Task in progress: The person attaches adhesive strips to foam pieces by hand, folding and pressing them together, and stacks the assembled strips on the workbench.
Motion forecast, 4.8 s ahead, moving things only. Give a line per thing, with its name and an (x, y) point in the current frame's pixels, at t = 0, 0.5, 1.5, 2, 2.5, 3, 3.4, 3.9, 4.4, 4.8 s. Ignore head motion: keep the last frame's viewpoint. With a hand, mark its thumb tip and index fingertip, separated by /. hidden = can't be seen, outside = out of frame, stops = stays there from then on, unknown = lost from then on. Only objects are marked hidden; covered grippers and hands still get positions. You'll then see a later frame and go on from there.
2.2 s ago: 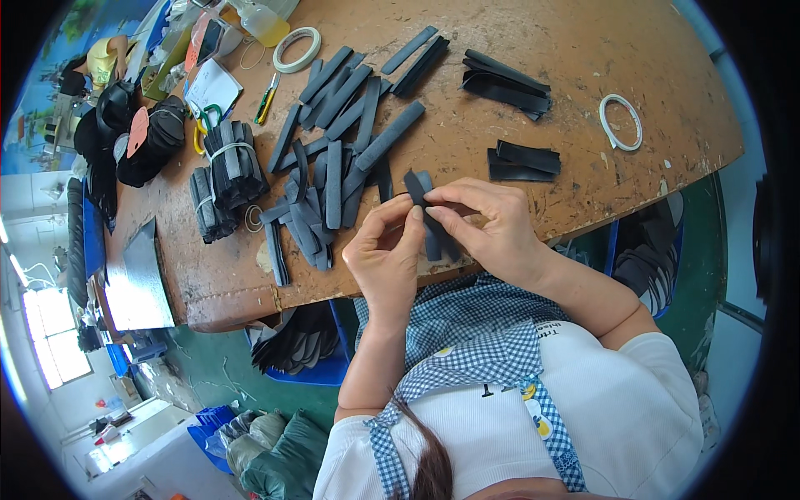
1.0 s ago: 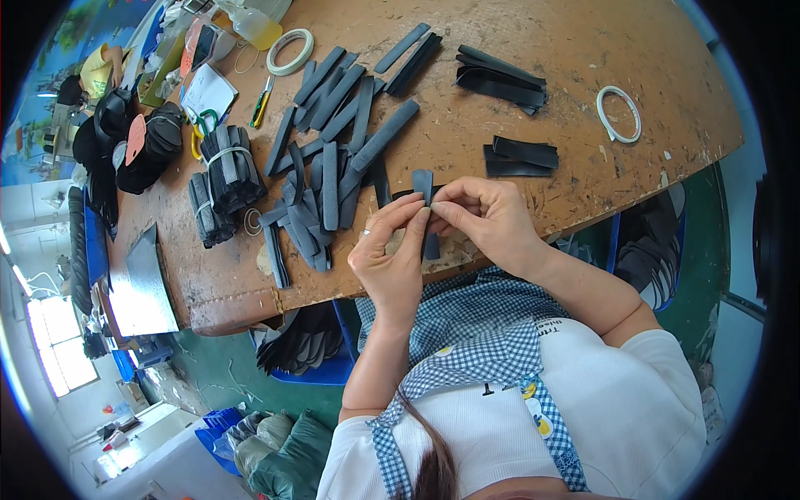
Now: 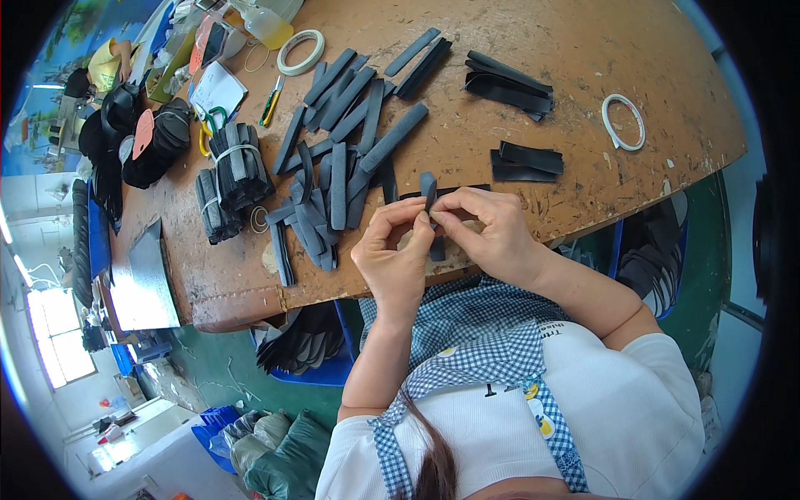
black foam strip: (430, 210) (435, 214) (434, 220) (431, 220) (431, 226) (429, 220) (434, 232) (429, 224) (430, 219) (430, 218)
black foam strip: (432, 210) (436, 218) (432, 223) (427, 226) (427, 234) (426, 226) (428, 236) (419, 228) stops
left hand: (424, 215)/(425, 203) (429, 223)/(426, 213) (424, 217)/(420, 212) (419, 222)/(413, 214) (410, 227)/(406, 221) (420, 226)/(415, 217) (416, 231)/(413, 224) (406, 225)/(401, 218) (414, 231)/(408, 220) (413, 228)/(410, 219)
right hand: (441, 218)/(438, 209) (446, 221)/(444, 211) (437, 214)/(438, 209) (432, 217)/(432, 212) (427, 227)/(430, 223) (434, 229)/(439, 227) (435, 231)/(432, 229) (424, 222)/(422, 218) (427, 232)/(434, 228) (425, 231)/(433, 226)

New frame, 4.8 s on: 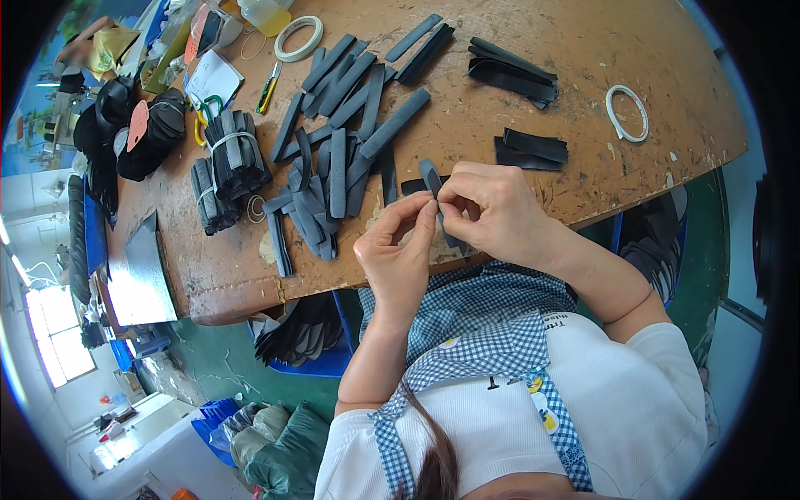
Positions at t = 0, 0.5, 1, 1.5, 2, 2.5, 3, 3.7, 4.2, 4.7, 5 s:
black foam strip: (436, 204) (443, 212) (438, 213) (436, 204) (380, 165) (410, 184) stops
black foam strip: (439, 204) (447, 210) (437, 212) (439, 202) (563, 106) (478, 180) (414, 200) (464, 184) (434, 191) (345, 270) (333, 279)
left hand: (429, 210)/(426, 200) (432, 205)/(431, 192) (424, 205)/(421, 197) (430, 197)/(424, 190) (397, 165)/(399, 159) (406, 197)/(401, 171) (407, 211)/(396, 191) (428, 185)/(427, 171) (403, 196)/(409, 185) (337, 275)/(335, 259) (326, 284)/(324, 274)
right hand: (444, 212)/(453, 207) (448, 208)/(452, 202) (438, 209)/(441, 203) (444, 201)/(441, 186) (576, 107)/(570, 106) (474, 173)/(464, 159) (421, 204)/(410, 194) (461, 189)/(454, 172) (436, 195)/(429, 188) (353, 270)/(352, 266) (337, 282)/(337, 277)

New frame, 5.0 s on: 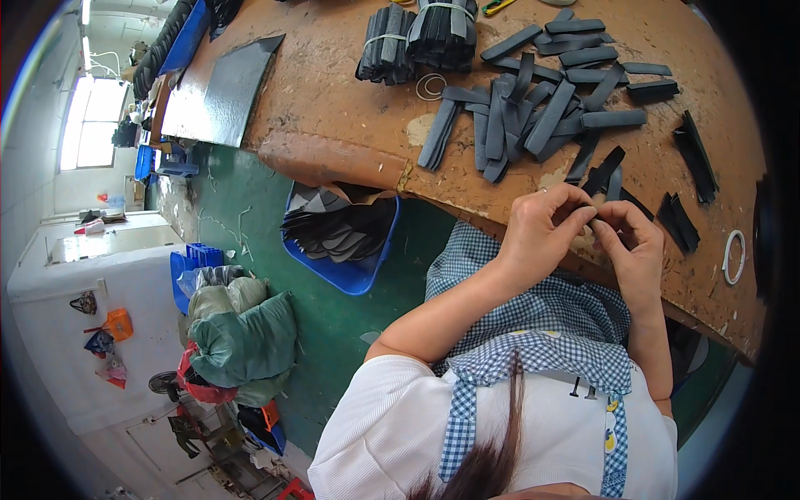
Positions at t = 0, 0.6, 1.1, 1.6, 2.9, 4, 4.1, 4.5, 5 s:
black foam strip: (600, 176) (600, 176) (600, 176) (600, 176) (600, 176) (600, 176) (600, 176) (621, 184) (633, 191)
black foam strip: (596, 215) (623, 189) (677, 176) hidden hidden (739, 237) (735, 234) (740, 234) hidden
grey and black foam strip: (612, 194) (612, 194) (612, 194) (612, 194) (612, 194) (612, 194) (612, 194) (612, 194) (633, 197)
black foam strip: (628, 199) (628, 199) (628, 199) (628, 199) (628, 199) (628, 199) (628, 199) (635, 208) (665, 205)
black foam strip: (632, 209) (632, 209) (632, 209) (632, 209) (632, 209) (632, 209) (632, 209) (636, 209) (669, 207)
left hand: (587, 215)/(586, 204) outside (562, 70)/outside (693, 231)/(650, 29) (341, 221)/(353, 198) (666, 199)/(665, 197) (699, 223)/(705, 212) (688, 207)/(692, 190) (681, 212)/(683, 184)
right hand: (600, 221)/(599, 217) (628, 197)/(627, 188) (681, 189)/(680, 158) unknown

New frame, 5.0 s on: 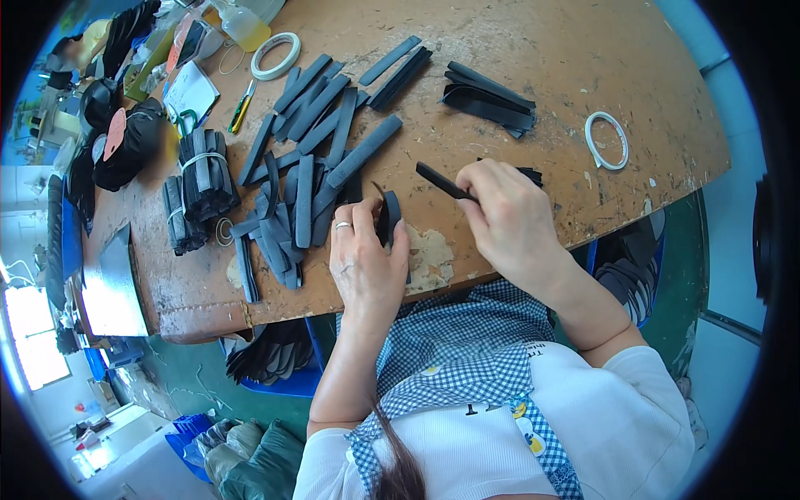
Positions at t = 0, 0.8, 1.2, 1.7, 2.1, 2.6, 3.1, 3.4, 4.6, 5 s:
black foam strip: (382, 219) (400, 210) stops
grey and black foam strip: (394, 219) (423, 235) stops
black foam strip: (450, 185) (443, 233) (445, 232) (449, 231) (474, 218) (465, 261) (452, 253) (456, 251) (473, 253) (483, 251)
black foam strip: (450, 187) (443, 235) (444, 234) (448, 235) (464, 238) (443, 231) stops
left hand: (399, 229)/(374, 204) (444, 249)/(426, 227) (431, 251)/(422, 220) (445, 252)/(456, 235) (458, 257)/(466, 240) (443, 257)/(436, 234) (436, 253)/(432, 241) (433, 247)/(431, 235) (454, 252)/(449, 239) (450, 259)/(457, 242)
right hand: (463, 206)/(464, 193) (467, 255)/(462, 241) (472, 242)/(468, 228) (481, 255)/(477, 237) (506, 225)/(501, 203) (463, 253)/(450, 238) (465, 256)/(466, 237) (470, 256)/(465, 237) (480, 258)/(477, 246) (499, 259)/(505, 244)

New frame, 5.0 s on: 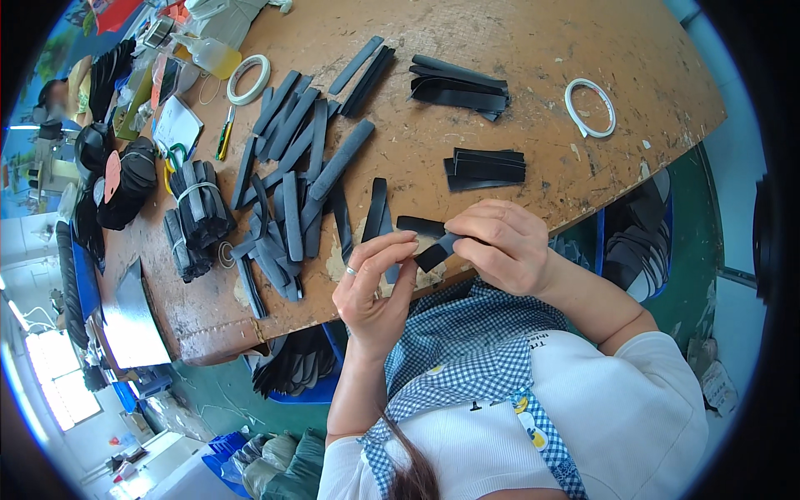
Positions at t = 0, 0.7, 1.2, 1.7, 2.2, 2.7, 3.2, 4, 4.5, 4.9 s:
black foam strip: (374, 216) (364, 210) (317, 245) (286, 263) (392, 239) (397, 246) (404, 241) (416, 241) (450, 224) hidden
grey and black foam strip: (389, 240) (389, 240) (340, 242) (373, 194) (387, 194) stops
black foam strip: (444, 249) (475, 164) (475, 164) hidden hidden hidden hidden hidden hidden hidden
left hand: (411, 261)/(410, 244) (366, 211)/(346, 192) (293, 226)/(287, 225) (225, 264)/(226, 258) (345, 254)/(330, 245) (383, 259)/(372, 239) (365, 253)/(364, 239) (376, 248)/(377, 235) (417, 209)/(422, 208) (351, 209)/(358, 207)
right hand: (459, 256)/(459, 241) (415, 222)/(417, 213) (377, 258)/(367, 237) (367, 205)/(345, 177) (384, 247)/(380, 235) (392, 249)/(380, 240) (393, 252)/(393, 233) (410, 242)/(406, 238) (457, 216)/(457, 211) (400, 175)/(403, 159)

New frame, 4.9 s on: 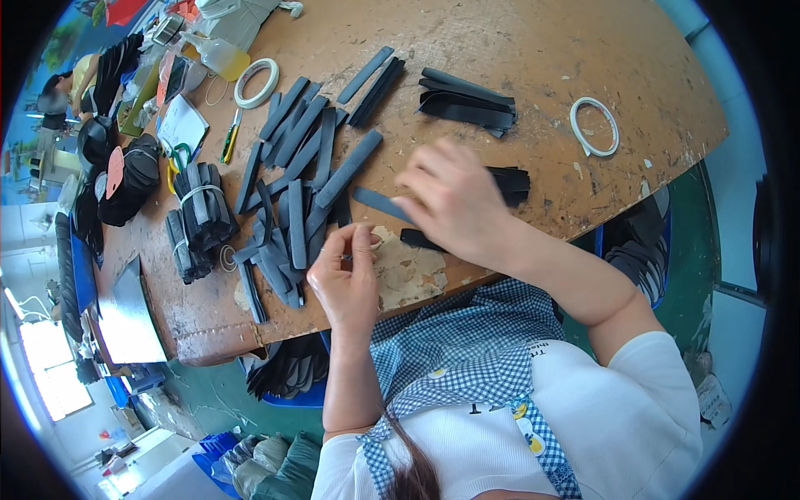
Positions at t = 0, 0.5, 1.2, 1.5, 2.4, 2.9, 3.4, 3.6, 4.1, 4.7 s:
grey and black foam strip: (389, 206) (357, 196) (414, 253) (410, 252) (422, 256) (428, 255) (470, 246) (512, 191) (529, 158) (529, 158)
left hand: (359, 230)/(366, 227) (341, 251)/(342, 245) (393, 279)/(374, 258) (399, 275)/(388, 257) (379, 268)/(381, 257) (387, 267)/(389, 255) (439, 245)/(433, 234) (472, 198)/(464, 179) (472, 124)/(461, 112) (460, 64)/(449, 63)
right hand: (408, 199)/(412, 184) (367, 227)/(367, 220) (411, 268)/(403, 258) (409, 264)/(400, 255) (412, 266)/(403, 253) (421, 262)/(412, 254) (464, 249)/(462, 241) (521, 187)/(524, 181) (537, 106)/(544, 105) (510, 67)/(507, 44)

